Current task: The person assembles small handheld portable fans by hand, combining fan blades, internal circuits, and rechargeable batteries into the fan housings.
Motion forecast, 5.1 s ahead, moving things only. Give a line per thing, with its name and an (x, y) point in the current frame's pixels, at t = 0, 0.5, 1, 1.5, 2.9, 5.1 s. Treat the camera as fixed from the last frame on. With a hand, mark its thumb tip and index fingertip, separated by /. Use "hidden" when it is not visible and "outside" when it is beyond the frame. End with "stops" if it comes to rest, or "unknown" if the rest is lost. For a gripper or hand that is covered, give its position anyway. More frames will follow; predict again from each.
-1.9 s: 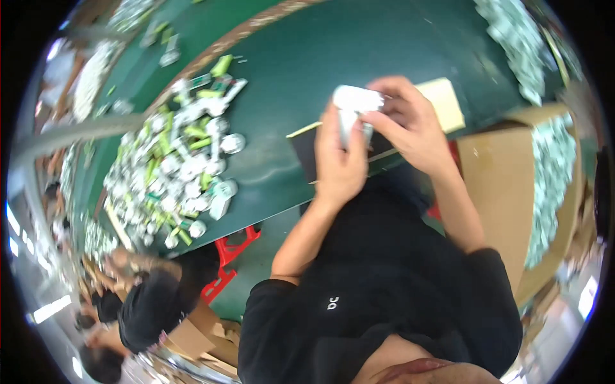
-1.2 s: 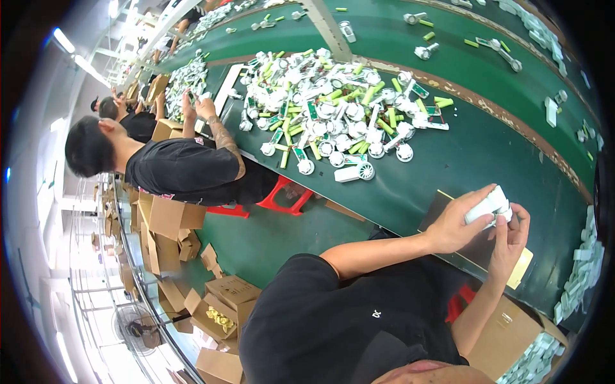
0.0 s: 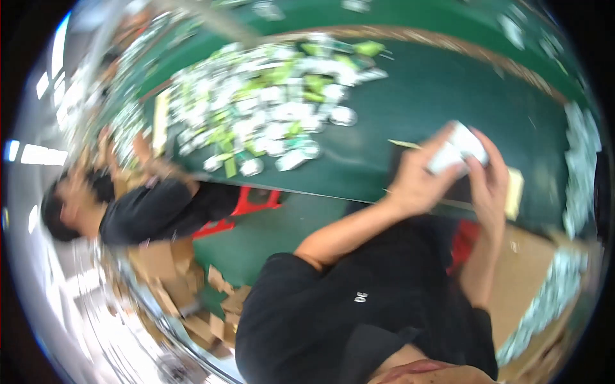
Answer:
pale mint handheld fan: (457, 150) (461, 154) (459, 155) (466, 160) (482, 183) (447, 130)
left hand: (457, 167)/(449, 127) (456, 163)/(449, 124) (449, 162)/(442, 123) (455, 172)/(455, 131) (462, 197)/(466, 164) (441, 146)/(454, 137)
right hand: (470, 158)/(472, 133) (466, 164)/(473, 137) (464, 165)/(470, 133) (468, 166)/(471, 135) (511, 152)/(485, 159) (506, 168)/(485, 172)

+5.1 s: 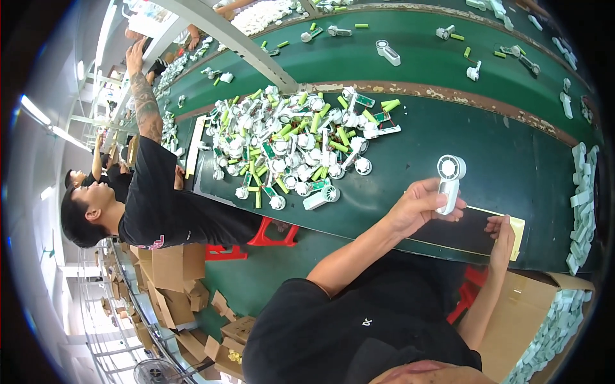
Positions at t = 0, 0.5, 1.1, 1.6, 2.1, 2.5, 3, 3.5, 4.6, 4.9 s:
pale mint handheld fan: (449, 181) (450, 179) (454, 149) (453, 130) (445, 46) (440, 33) (445, 38) stops
pale mint handheld fan: (388, 53) (388, 53) (388, 53) (388, 53) (388, 53) (388, 53) (388, 53) (388, 53) (418, 31) (413, 27)
left hand: (444, 196)/(457, 189) (448, 193)/(458, 185) (456, 165)/(456, 160) (457, 148)/(446, 146) (457, 56)/(435, 50) (446, 39)/(429, 34) (478, 135)/(478, 124) (479, 141)/(479, 130) (499, 143)/(495, 116) (502, 144)/(502, 123)
right hand: (509, 216)/(490, 221) (508, 214)/(490, 219) (500, 221)/(488, 227) (489, 221)/(481, 229) (488, 227)/(482, 236) (484, 229)/(480, 237) (484, 222)/(487, 225) (485, 173)/(489, 165) (417, 37)/(421, 44) (412, 36)/(416, 40)

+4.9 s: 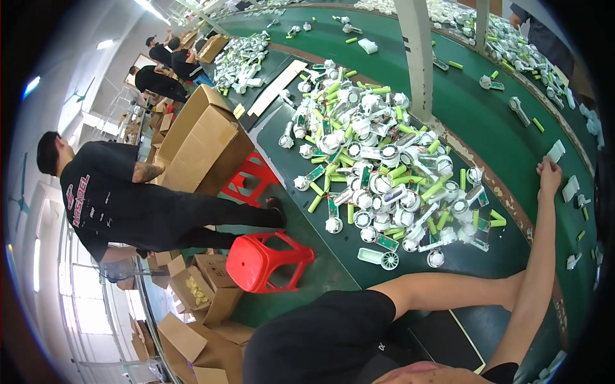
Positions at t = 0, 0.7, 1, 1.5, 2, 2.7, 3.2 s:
left hand: (530, 314)/(544, 300) (484, 325)/(496, 324) (364, 307)/(370, 295) (369, 311)/(361, 308) (380, 312)/(381, 307) (359, 297)/(370, 285) (346, 309)/(355, 282)
right hand: (547, 155)/(546, 159) (552, 250)/(546, 267) (542, 258)/(537, 276) (539, 262)/(533, 278) stops

